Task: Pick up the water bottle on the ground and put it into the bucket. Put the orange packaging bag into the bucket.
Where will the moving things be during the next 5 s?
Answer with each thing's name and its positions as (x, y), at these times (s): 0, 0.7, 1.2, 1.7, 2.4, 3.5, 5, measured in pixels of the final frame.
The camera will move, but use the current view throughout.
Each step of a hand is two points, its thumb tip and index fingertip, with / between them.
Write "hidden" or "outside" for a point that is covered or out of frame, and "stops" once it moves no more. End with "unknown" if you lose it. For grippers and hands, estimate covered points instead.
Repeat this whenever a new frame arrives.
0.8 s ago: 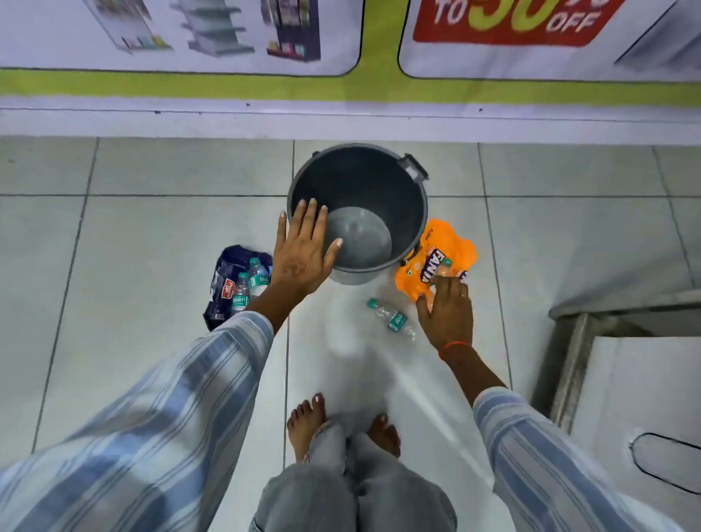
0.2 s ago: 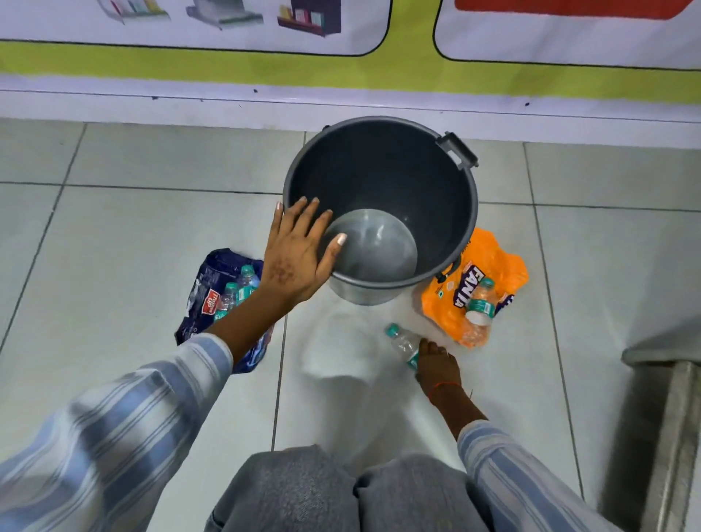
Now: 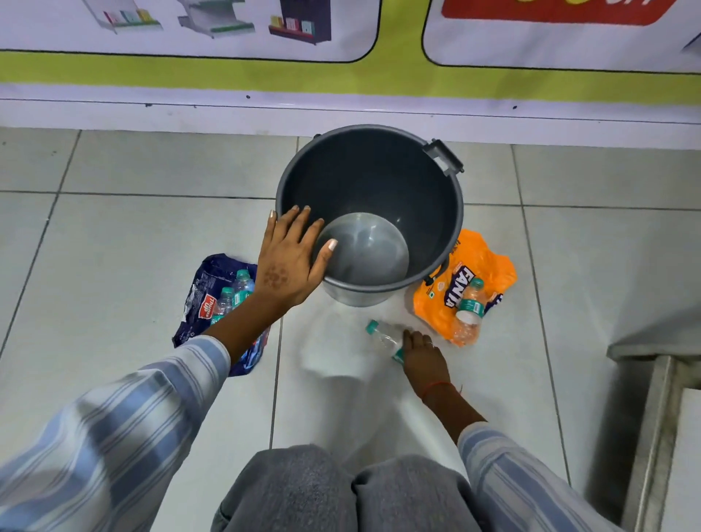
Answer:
clear water bottle with teal label: (391, 342) (364, 251) (364, 251) (364, 251) (364, 251) (364, 251) hidden
clear water bottle with teal label: (470, 312) (470, 312) (469, 299) (524, 187) (394, 124) (394, 124) hidden
orange Fanta packaging bag: (463, 285) (463, 285) (463, 285) (463, 285) (461, 276) (515, 172) (362, 230)
left hand: (327, 242)/(316, 220) (331, 241)/(314, 214) (341, 236)/(324, 208) (343, 237)/(322, 223) (342, 235)/(318, 211) (333, 228)/(310, 203) (257, 328)/(233, 300)
right hand: (410, 353)/(409, 326) (452, 217)/(478, 195) (460, 312)/(480, 311) (492, 217)/(532, 209) (452, 283)/(471, 272) (541, 204)/(549, 173) (389, 251)/(401, 223)

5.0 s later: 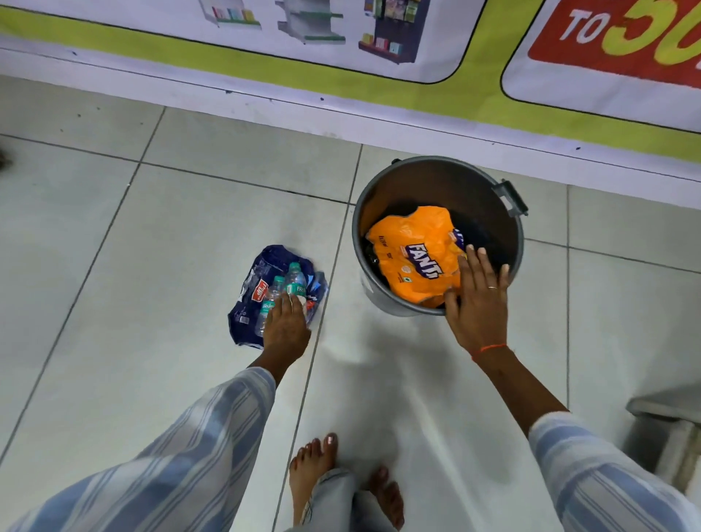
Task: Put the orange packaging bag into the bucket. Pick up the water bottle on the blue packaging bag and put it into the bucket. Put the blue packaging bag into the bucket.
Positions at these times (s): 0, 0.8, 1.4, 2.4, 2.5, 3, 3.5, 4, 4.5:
clear water bottle with teal label: (295, 286) (311, 210) (393, 239) stops
clear water bottle with teal label: (269, 306) (269, 306) (269, 306) (290, 252) (327, 215) (430, 254) stops
dark blue packaging bag: (272, 296) (272, 296) (272, 296) (272, 296) (272, 296) (272, 296) (272, 296) (270, 297) (305, 161)
left hand: (310, 322)/(292, 292) (327, 254)/(298, 207) (411, 251)/(378, 217) (309, 274)/(274, 245) (346, 241)/(311, 198) (433, 236)/(404, 196) (313, 305)/(289, 284) (299, 329)/(284, 296) (353, 210)/(326, 189)
right hand: (452, 281)/(464, 255) (454, 280)/(473, 255) (446, 280)/(471, 254) (440, 284)/(461, 259) (439, 280)/(460, 261) (444, 283)/(465, 258) (415, 280)/(436, 254) (412, 279)/(436, 250) (436, 267)/(454, 256)

